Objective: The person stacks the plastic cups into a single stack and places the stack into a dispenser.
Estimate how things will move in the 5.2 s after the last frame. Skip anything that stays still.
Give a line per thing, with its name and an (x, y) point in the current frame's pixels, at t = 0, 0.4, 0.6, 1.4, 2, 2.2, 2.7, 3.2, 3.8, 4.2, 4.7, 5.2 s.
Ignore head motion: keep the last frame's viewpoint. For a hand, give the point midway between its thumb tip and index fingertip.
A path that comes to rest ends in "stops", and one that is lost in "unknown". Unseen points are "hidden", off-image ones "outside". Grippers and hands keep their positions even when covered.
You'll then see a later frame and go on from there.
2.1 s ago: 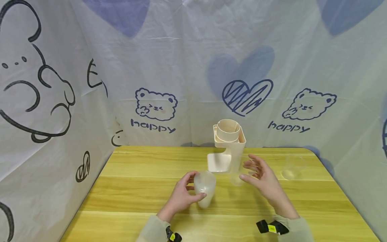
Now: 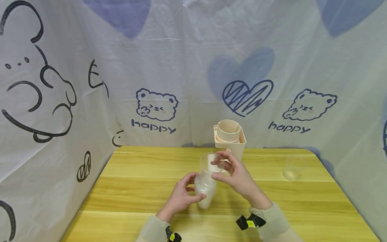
clear plastic cup: (210, 169) (208, 170) (208, 173) (206, 182) (205, 185) (205, 185) (205, 186) (205, 185) hidden hidden hidden hidden
right hand: (211, 162) (210, 163) (208, 165) (206, 172) (205, 174) (205, 175) (205, 175) (206, 175) (216, 169) (237, 161) (266, 153) (283, 152)

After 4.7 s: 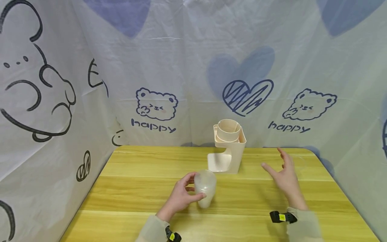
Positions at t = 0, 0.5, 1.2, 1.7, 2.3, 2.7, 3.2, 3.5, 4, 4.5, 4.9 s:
clear plastic cup: (293, 168) (293, 168) (292, 168) (292, 168) (282, 168) (269, 167) (252, 168) (244, 167) (232, 165) (224, 164) (217, 165)
right hand: (266, 153) (283, 151) (287, 154) (287, 157) (278, 156) (264, 156) (247, 158) (240, 157) (233, 156) (225, 155) (218, 157)

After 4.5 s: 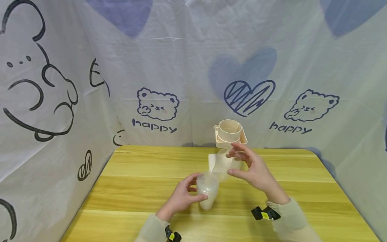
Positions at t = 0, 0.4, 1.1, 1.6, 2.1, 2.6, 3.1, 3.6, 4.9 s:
clear plastic cup: (225, 165) (218, 166) (210, 171) (209, 177) (208, 183) (209, 185) (208, 186) hidden hidden
right hand: (226, 156) (219, 158) (212, 164) (210, 167) (209, 172) (209, 176) (209, 177) (209, 177) (211, 181)

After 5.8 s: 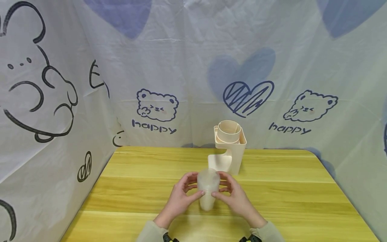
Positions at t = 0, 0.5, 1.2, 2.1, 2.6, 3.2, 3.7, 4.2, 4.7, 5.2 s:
stack of clear plastic cups: (208, 189) (212, 177) (219, 159) (224, 137) (226, 126) (229, 114) (231, 109) (232, 110) (231, 117) (231, 123)
left hand: (201, 179) (204, 168) (210, 151) (214, 129) (218, 117) (221, 105) (222, 101) (225, 103) (224, 110) (223, 117)
right hand: (212, 179) (216, 168) (222, 150) (228, 128) (231, 115) (235, 104) (236, 99) (237, 101) (236, 108) (234, 114)

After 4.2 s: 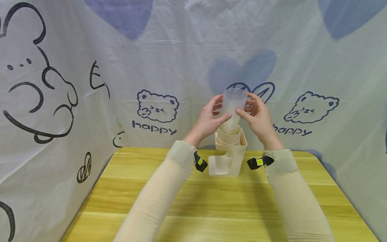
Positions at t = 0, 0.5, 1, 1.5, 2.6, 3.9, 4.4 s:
stack of clear plastic cups: (232, 111) (232, 118) (231, 124) (230, 129) (230, 133) (228, 139) (228, 140)
left hand: (225, 105) (225, 111) (224, 118) (223, 123) (221, 118) (220, 123) (220, 124)
right hand: (237, 102) (237, 109) (235, 115) (233, 119) (235, 118) (233, 124) (233, 125)

